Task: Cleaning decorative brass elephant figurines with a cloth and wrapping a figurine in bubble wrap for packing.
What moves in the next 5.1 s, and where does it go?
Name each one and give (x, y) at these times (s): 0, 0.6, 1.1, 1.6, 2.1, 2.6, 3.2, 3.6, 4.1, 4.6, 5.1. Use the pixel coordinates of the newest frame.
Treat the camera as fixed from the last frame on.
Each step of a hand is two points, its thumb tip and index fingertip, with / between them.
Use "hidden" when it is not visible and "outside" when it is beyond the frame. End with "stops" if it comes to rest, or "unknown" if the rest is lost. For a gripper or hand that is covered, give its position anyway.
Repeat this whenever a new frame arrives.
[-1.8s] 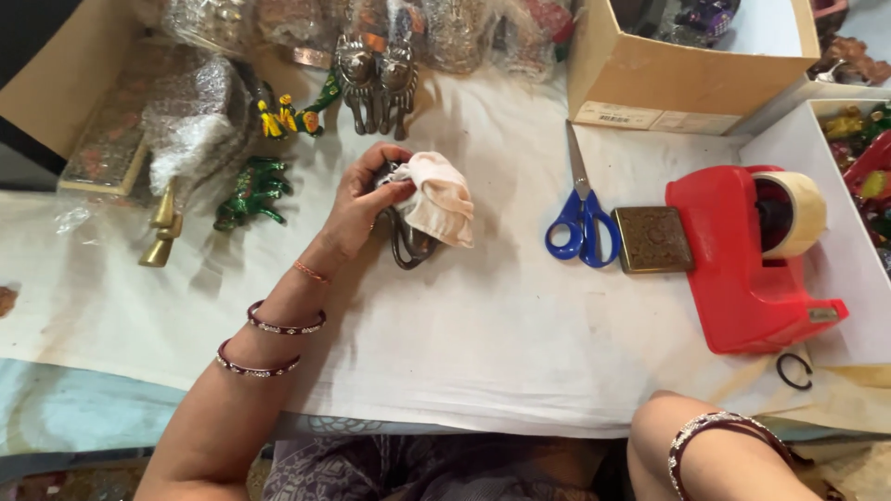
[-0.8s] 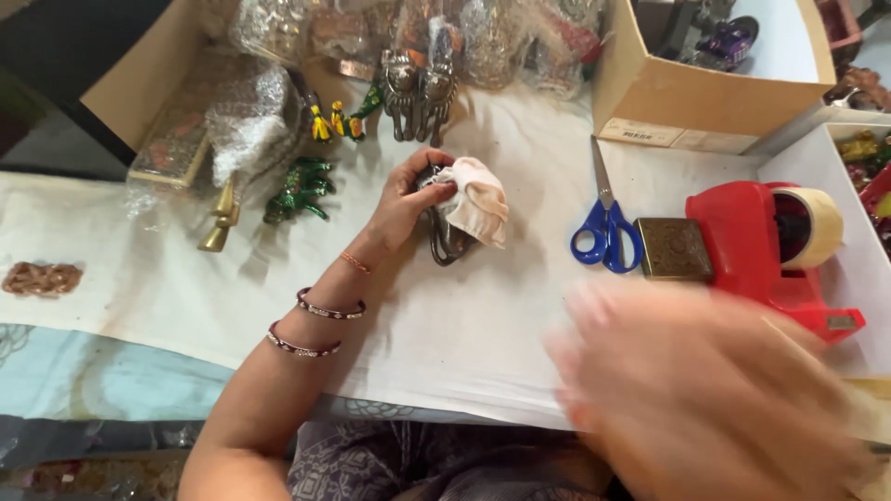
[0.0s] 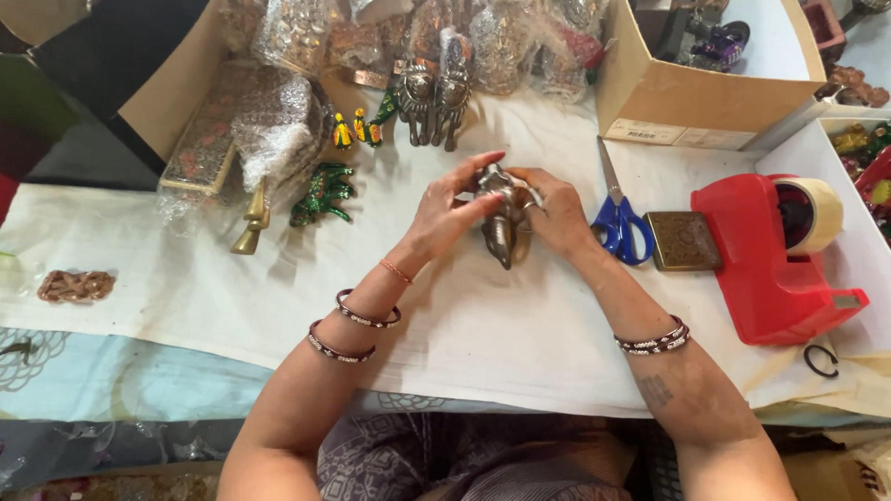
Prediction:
metal lion figurine: (501, 216) (470, 191) (491, 199) (488, 204) (489, 200) (496, 197) (473, 179) (474, 188) (476, 195) (475, 198) (484, 194)
white cleaning cloth: (530, 198) (493, 191) (526, 171) (506, 184) (510, 179) (529, 157) (520, 182) (517, 180) (516, 180) (508, 181) (506, 175)
left hand: (496, 198)/(499, 152) (504, 200)/(474, 166) (512, 221)/(495, 170) (511, 224)/(491, 176) (515, 221)/(494, 180) (514, 220)/(494, 181) (501, 191)/(482, 167) (466, 162)/(467, 161) (483, 176)/(474, 163) (484, 175)/(477, 169) (493, 186)/(479, 140)
right hand: (522, 192)/(509, 169) (516, 187)/(509, 163) (540, 162)/(528, 161) (522, 190)/(511, 172) (538, 179)/(527, 162) (550, 167)/(542, 156) (531, 179)/(534, 162) (523, 189)/(518, 170) stops

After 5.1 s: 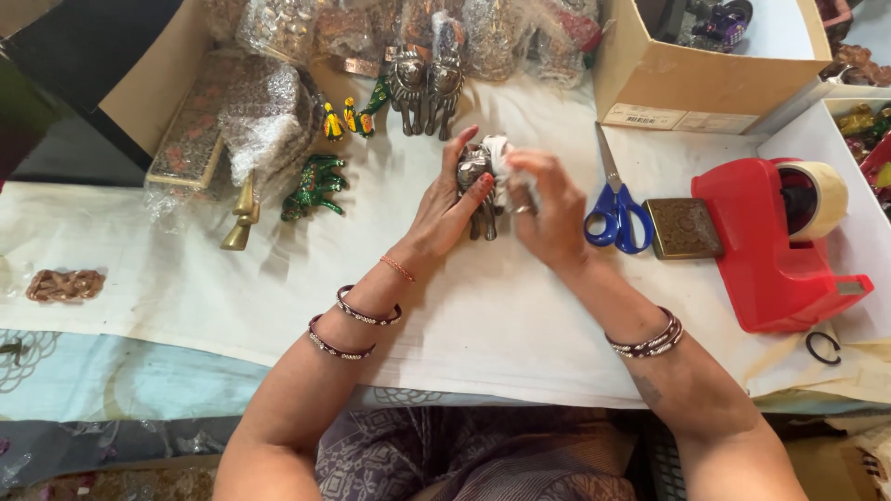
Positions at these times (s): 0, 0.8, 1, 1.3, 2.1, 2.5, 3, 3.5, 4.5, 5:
metal lion figurine: (477, 184) (508, 187) (502, 186) (474, 171) (481, 174) (487, 160) (490, 163) (496, 168) stops
white cleaning cloth: (500, 164) (552, 157) (549, 137) (498, 161) (503, 178) (511, 211) (515, 178) (534, 158) (537, 181) (541, 144)
left hand: (487, 176)/(471, 128) (520, 207)/(498, 162) (513, 206)/(489, 140) (487, 194)/(473, 141) (486, 203)/(478, 166) (488, 196)/(471, 161) (491, 200)/(475, 166) (498, 204)/(482, 172) (494, 199)/(487, 178) (480, 192)/(486, 160)
right hand: (515, 173)/(515, 158) (551, 151)/(553, 137) (569, 154)/(572, 137) (516, 183)/(496, 162) (527, 198)/(508, 187) (525, 199)/(516, 190) (522, 187)/(518, 173) (546, 151)/(554, 131) (550, 169)/(545, 152) (545, 151)/(544, 137)

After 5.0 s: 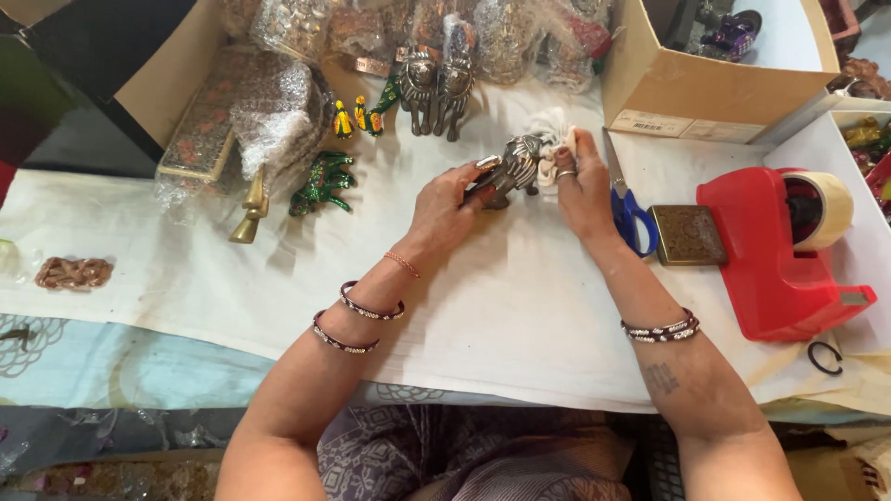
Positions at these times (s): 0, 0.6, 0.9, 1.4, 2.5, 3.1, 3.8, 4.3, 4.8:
metal lion figurine: (511, 167) (511, 168) (508, 169) (500, 175) (501, 178) (493, 181) (495, 182) stops
white cleaning cloth: (550, 146) (547, 179) (539, 200) (551, 137) (528, 164) (524, 151) (543, 145) (518, 156) (504, 155)
left hand: (488, 192)/(495, 160) (477, 175)/(461, 156) (500, 195)/(472, 140) (507, 201)/(488, 135) (506, 207)/(495, 141) (509, 210)/(492, 150) (510, 213)/(490, 155) stops
right hand: (554, 153)/(554, 139) (552, 174)/(539, 155) (542, 184)/(530, 160) (556, 157)/(561, 139) (532, 170)/(524, 164) (542, 170)/(539, 149) (550, 166)/(551, 147) (532, 185)/(530, 162) (532, 182)/(520, 156)

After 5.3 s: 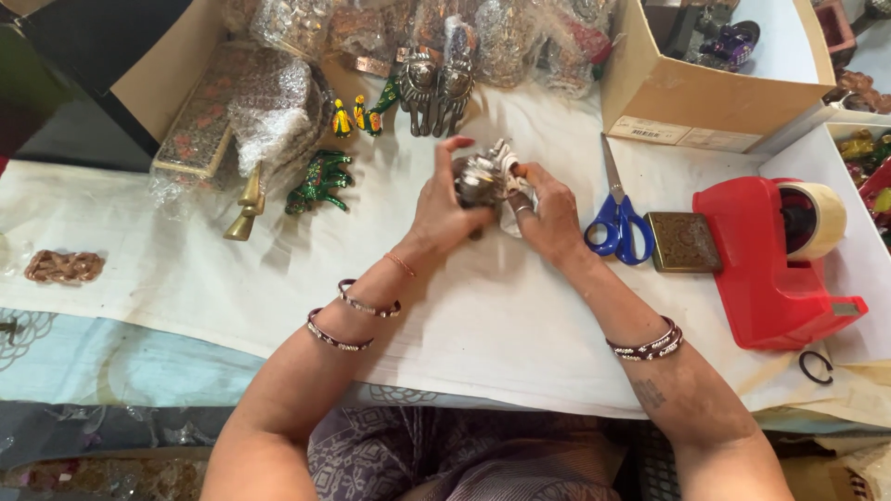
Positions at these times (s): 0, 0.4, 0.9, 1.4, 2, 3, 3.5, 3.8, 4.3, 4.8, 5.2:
metal lion figurine: (479, 182) (472, 179) (485, 185) (461, 173) (472, 171) (471, 185) (477, 188) (476, 185) (505, 186) (515, 185) (519, 178)
white cleaning cloth: (511, 181) (526, 155) (503, 150) (494, 156) (506, 159) (499, 184) (497, 177) (547, 159) (573, 153) stops
left hand: (491, 208)/(469, 141) (473, 198)/(479, 148) (516, 206)/(482, 161) (490, 170)/(455, 148) (484, 177)/(478, 143) (475, 153)/(447, 134) (467, 161)/(455, 124) (469, 167)/(463, 133) (518, 213)/(488, 141) (521, 215)/(500, 158) (502, 201)/(498, 155)
right hand: (514, 197)/(512, 174) (536, 174)/(537, 153) (528, 198)/(515, 158) (501, 200)/(504, 167) (523, 179)/(519, 153) (536, 206)/(506, 180) (529, 208)/(504, 178) (555, 174)/(551, 141) (534, 184)/(521, 150) (552, 165)/(522, 158) (501, 191)/(531, 147)

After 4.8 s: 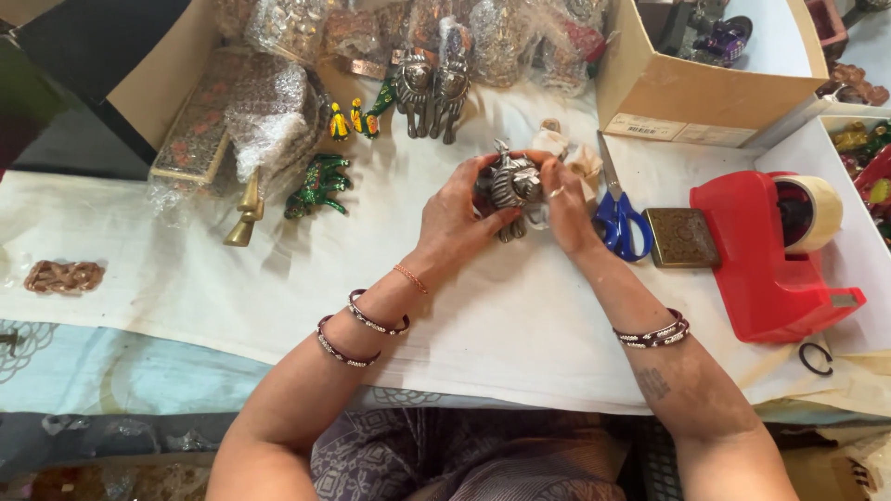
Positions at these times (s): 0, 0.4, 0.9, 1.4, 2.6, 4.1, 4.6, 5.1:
metal lion figurine: (510, 185) (513, 177) (507, 179) (509, 179) (497, 176) (502, 176) (524, 167) (531, 153)
white cleaning cloth: (568, 152) (568, 152) (568, 152) (590, 143) (604, 143) stops
left hand: (516, 215)/(494, 158) (496, 201)/(492, 155) (486, 181)/(485, 156) (490, 192)/(485, 157) (507, 218)/(511, 178) (490, 180)/(489, 163) (488, 175)/(477, 149) (491, 199)/(479, 163)
right hand: (545, 164)/(516, 158) (495, 190)/(524, 147) (516, 189)/(517, 151) (555, 152)/(563, 161) (476, 257)/(479, 199) (507, 177)/(506, 152) (524, 158)/(535, 134) (572, 144)/(547, 135)

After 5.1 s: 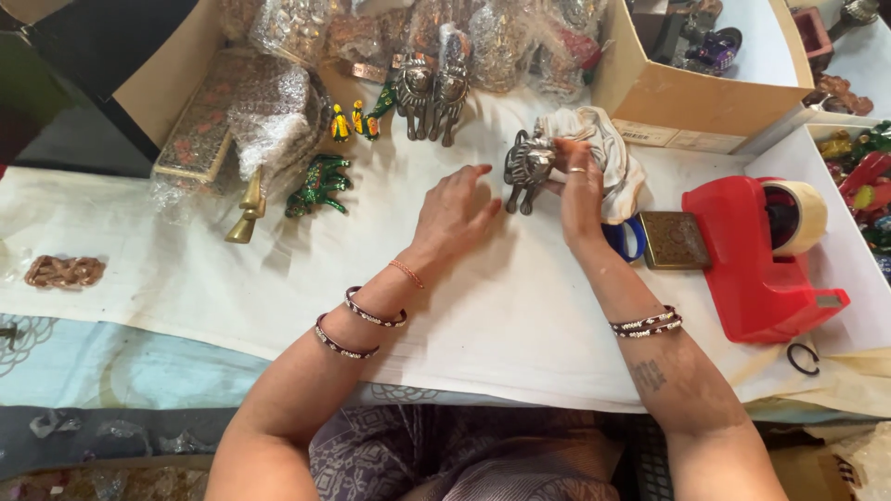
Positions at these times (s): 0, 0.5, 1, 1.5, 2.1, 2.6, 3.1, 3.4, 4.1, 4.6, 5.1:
piece of bubble wrap: hidden hidden hidden hidden hidden hidden (724, 434) (723, 397) (537, 208) (533, 170) (521, 174)
left hand: (496, 202)/(485, 166) (500, 217)/(490, 179) (503, 216)/(494, 177) (503, 212)/(495, 177) (504, 213)/(496, 179) (503, 213)/(495, 179) (501, 214)/(494, 180) (503, 213)/(496, 181) (490, 189)/(530, 195) (485, 177)/(491, 182) (458, 183)/(454, 152)
right hand: (576, 149)/(552, 140) (540, 187)/(537, 171) (551, 254)/(539, 221) (606, 398)/(598, 359) (713, 422)/(712, 407) (710, 401)/(707, 383) (783, 423)/(765, 401) (793, 410)/(782, 390) (587, 192)/(581, 176) (597, 167)/(599, 153) (595, 174)/(609, 168)

